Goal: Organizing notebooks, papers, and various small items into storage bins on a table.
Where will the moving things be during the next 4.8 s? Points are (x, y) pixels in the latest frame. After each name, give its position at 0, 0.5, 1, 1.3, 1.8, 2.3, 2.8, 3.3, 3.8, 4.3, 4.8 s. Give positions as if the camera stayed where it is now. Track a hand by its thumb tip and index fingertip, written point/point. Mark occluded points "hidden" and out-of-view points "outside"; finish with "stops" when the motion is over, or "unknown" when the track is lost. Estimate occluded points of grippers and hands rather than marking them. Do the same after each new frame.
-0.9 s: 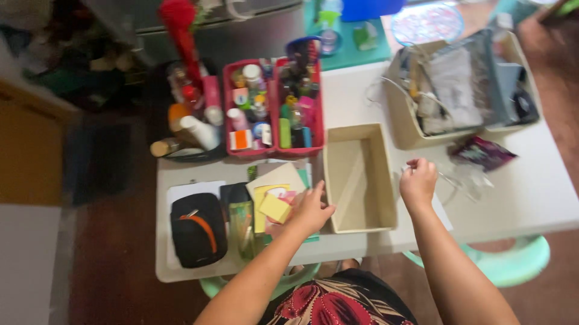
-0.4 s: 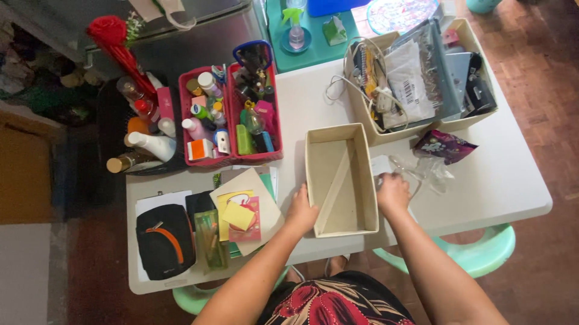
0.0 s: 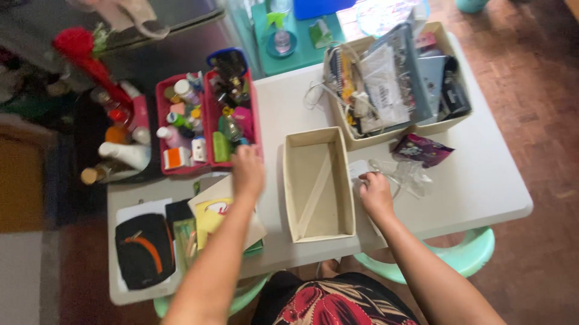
clear plastic wrapper: (410, 177) (410, 177) (404, 177) (397, 184) (426, 164) (433, 174) stops
left hand: (258, 159)/(256, 147) (245, 143)/(251, 137) (304, 195)/(307, 181) (317, 223)/(322, 211) (363, 213)/(372, 206) (388, 178)/(391, 176) (386, 172)/(387, 171) (355, 160)/(360, 155) (243, 125)/(243, 126) (250, 142)/(240, 134) (294, 194)/(282, 173)
right hand: (364, 185)/(362, 178) (379, 189)/(379, 182) (367, 195)/(390, 170) (402, 186)/(403, 180) (429, 171)/(430, 166) (427, 189)/(430, 187) (427, 182)/(428, 181) (420, 176)/(423, 182) (292, 168)/(289, 160) (326, 172)/(323, 165) (365, 208)/(380, 198)

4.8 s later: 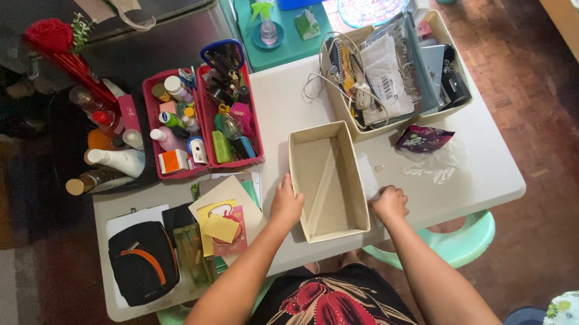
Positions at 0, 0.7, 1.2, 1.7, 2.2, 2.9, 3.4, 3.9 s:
empty beige fabric bin: (328, 181) (328, 181) (328, 181) (328, 181) (328, 181) (328, 181) (328, 181) (316, 171)
white paper slip: (369, 181) (343, 156) (399, 172) (386, 210) (383, 176) (317, 194) (306, 200) (274, 185)
purple foil packet: (424, 139) (424, 139) (424, 139) (405, 144) (421, 130) (305, 150) (298, 152) (295, 139)
clear plastic wrapper: (433, 164) (433, 164) (433, 164) (410, 182) (397, 171) (325, 187) (314, 196) (290, 183)
small brown paper scrap: hidden hidden hidden hidden (375, 212) (375, 212) (382, 191) hidden
left hand: (299, 194)/(285, 173) (345, 188)/(336, 158) (389, 163)/(392, 152) (391, 182)/(389, 178) (370, 150)/(369, 150) (316, 172)/(308, 159) (299, 176)/(295, 168) (281, 164)/(282, 158)
right hand: (368, 202)/(382, 191) (349, 180)/(342, 161) (421, 146)/(428, 134) (418, 165)/(429, 139) (422, 152)/(429, 146) (379, 175)/(380, 172) (381, 189)/(381, 186) (349, 180)/(354, 169)

